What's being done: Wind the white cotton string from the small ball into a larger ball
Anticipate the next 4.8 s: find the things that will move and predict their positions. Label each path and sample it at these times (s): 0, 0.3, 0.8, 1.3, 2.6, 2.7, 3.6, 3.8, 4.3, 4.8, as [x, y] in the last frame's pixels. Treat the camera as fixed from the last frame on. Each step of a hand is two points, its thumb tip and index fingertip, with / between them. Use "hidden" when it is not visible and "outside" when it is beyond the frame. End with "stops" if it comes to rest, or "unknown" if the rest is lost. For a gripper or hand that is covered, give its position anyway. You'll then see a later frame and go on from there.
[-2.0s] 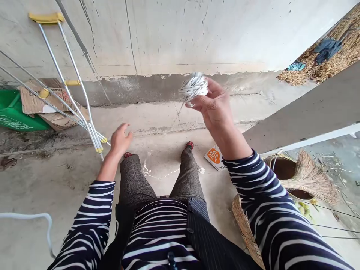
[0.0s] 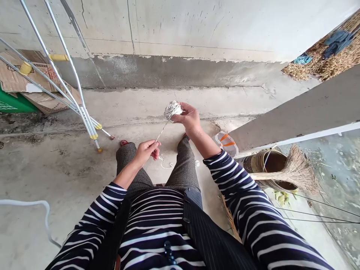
ball of white cotton string: [173, 110] [172, 113] [161, 136] [156, 150] [166, 139] [164, 143] [161, 158] [161, 160] [176, 126] [163, 129]
left hand: [161, 143]/[160, 146] [160, 150]/[159, 156] [154, 140]/[153, 147] [154, 142]/[154, 146] [159, 160]/[158, 165] [156, 158]/[155, 164] [159, 149]/[159, 153] [160, 147]/[158, 153] [162, 156]/[159, 163] [161, 135]/[162, 144]
right hand: [170, 117]/[173, 106] [169, 117]/[172, 108] [162, 141]/[158, 131] [155, 159]/[158, 145] [164, 144]/[166, 135] [163, 148]/[164, 139] [164, 165]/[160, 154] [164, 166]/[160, 157] [175, 133]/[178, 123] [161, 136]/[164, 126]

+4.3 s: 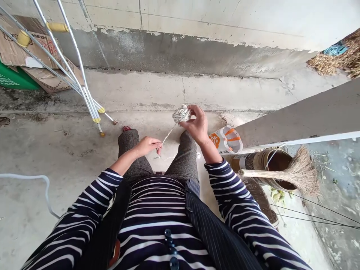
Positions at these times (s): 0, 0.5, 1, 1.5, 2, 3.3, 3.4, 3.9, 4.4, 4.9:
ball of white cotton string: [182, 115] [167, 116] [196, 81] [225, 55] [245, 41] [164, 95] [161, 96] [175, 108] [182, 126] [178, 127]
left hand: [164, 145]/[160, 151] [164, 123]/[165, 132] [159, 130]/[159, 137] [142, 130]/[140, 138] [80, 112]/[80, 124] [169, 117]/[168, 116] [171, 118]/[169, 117] [166, 134]/[166, 138] [153, 144]/[153, 142] [173, 137]/[170, 143]
right hand: [180, 121]/[184, 111] [165, 123]/[169, 113] [195, 84]/[197, 76] [222, 58]/[226, 57] [241, 46]/[248, 41] [161, 100]/[167, 91] [159, 102]/[164, 92] [172, 112]/[179, 105] [180, 129]/[184, 123] [177, 128]/[179, 124]

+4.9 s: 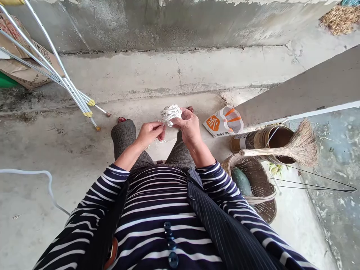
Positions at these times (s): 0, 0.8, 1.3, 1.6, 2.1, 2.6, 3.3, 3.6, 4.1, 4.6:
ball of white cotton string: [172, 115] [169, 119] [182, 112] [190, 100] [187, 96] [163, 130] [161, 136] [167, 129] [200, 97] [237, 80]
left hand: [168, 126]/[166, 133] [157, 123]/[159, 127] [159, 129]/[159, 134] [166, 134]/[167, 135] [162, 141]/[161, 148] [155, 128]/[156, 134] [160, 126]/[160, 130] [162, 130]/[159, 136] [153, 128]/[151, 135] [145, 115]/[145, 116]
right hand: [171, 117]/[174, 111] [169, 126]/[171, 115] [181, 117]/[183, 106] [187, 105]/[193, 97] [182, 102]/[190, 93] [164, 137]/[162, 124] [162, 146]/[164, 122] [168, 139]/[167, 121] [199, 106]/[201, 91] [236, 95]/[235, 73]

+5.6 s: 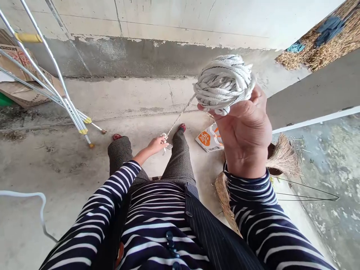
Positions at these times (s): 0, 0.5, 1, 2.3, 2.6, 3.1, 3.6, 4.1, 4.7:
ball of white cotton string: [224, 83] [321, 57] [292, 76] [174, 122] [171, 120] [172, 108] [238, 46] [278, 40] [181, 94]
left hand: [169, 144]/[168, 140] [134, 131]/[134, 136] [124, 129]/[124, 130] [166, 130]/[166, 133] [164, 131]/[162, 140] [147, 146]/[148, 153] [133, 136]/[135, 141] [113, 132]/[117, 135] [127, 128]/[127, 124]
right hand: [218, 101]/[223, 81] [321, 71]/[331, 59] [279, 90]/[297, 71] [173, 128]/[175, 123] [170, 126]/[170, 120] [175, 112]/[173, 101] [229, 60]/[231, 44] [263, 64]/[266, 51] [182, 101]/[182, 86]

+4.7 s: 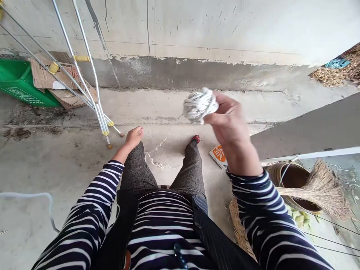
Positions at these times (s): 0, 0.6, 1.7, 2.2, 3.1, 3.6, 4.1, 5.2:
ball of white cotton string: [200, 106] [182, 112] [190, 106] [228, 72] [193, 98] [179, 109] [184, 120] [180, 130]
left hand: [145, 132]/[145, 128] [174, 126]/[174, 134] [170, 138]/[169, 142] [160, 147]/[161, 150] [149, 144]/[150, 148] [171, 127]/[173, 123] [173, 131]/[174, 137] [168, 141]/[169, 148]
right hand: [201, 112]/[202, 99] [182, 118]/[182, 109] [187, 112]/[187, 106] [226, 85]/[228, 72] unknown

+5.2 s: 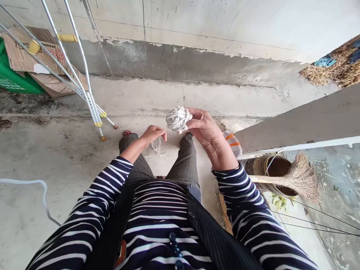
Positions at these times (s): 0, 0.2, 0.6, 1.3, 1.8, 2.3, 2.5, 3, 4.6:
ball of white cotton string: [178, 119] [183, 116] [178, 116] [183, 112] [188, 144] [177, 155] [174, 156] [174, 155] [241, 121]
left hand: [165, 132]/[165, 139] [164, 134]/[164, 143] [178, 123]/[177, 128] [176, 124]/[174, 132] [163, 130]/[164, 137] [164, 141]/[165, 146] [163, 141]/[164, 147] [171, 148]/[172, 150] [157, 138]/[156, 143]
right hand: [183, 125]/[179, 117] [187, 122]/[183, 115] [181, 123]/[178, 116] [188, 118]/[184, 111] [193, 149]/[179, 131] [183, 165]/[173, 141] [179, 165]/[171, 144] [180, 162]/[173, 146] [242, 127]/[245, 110]

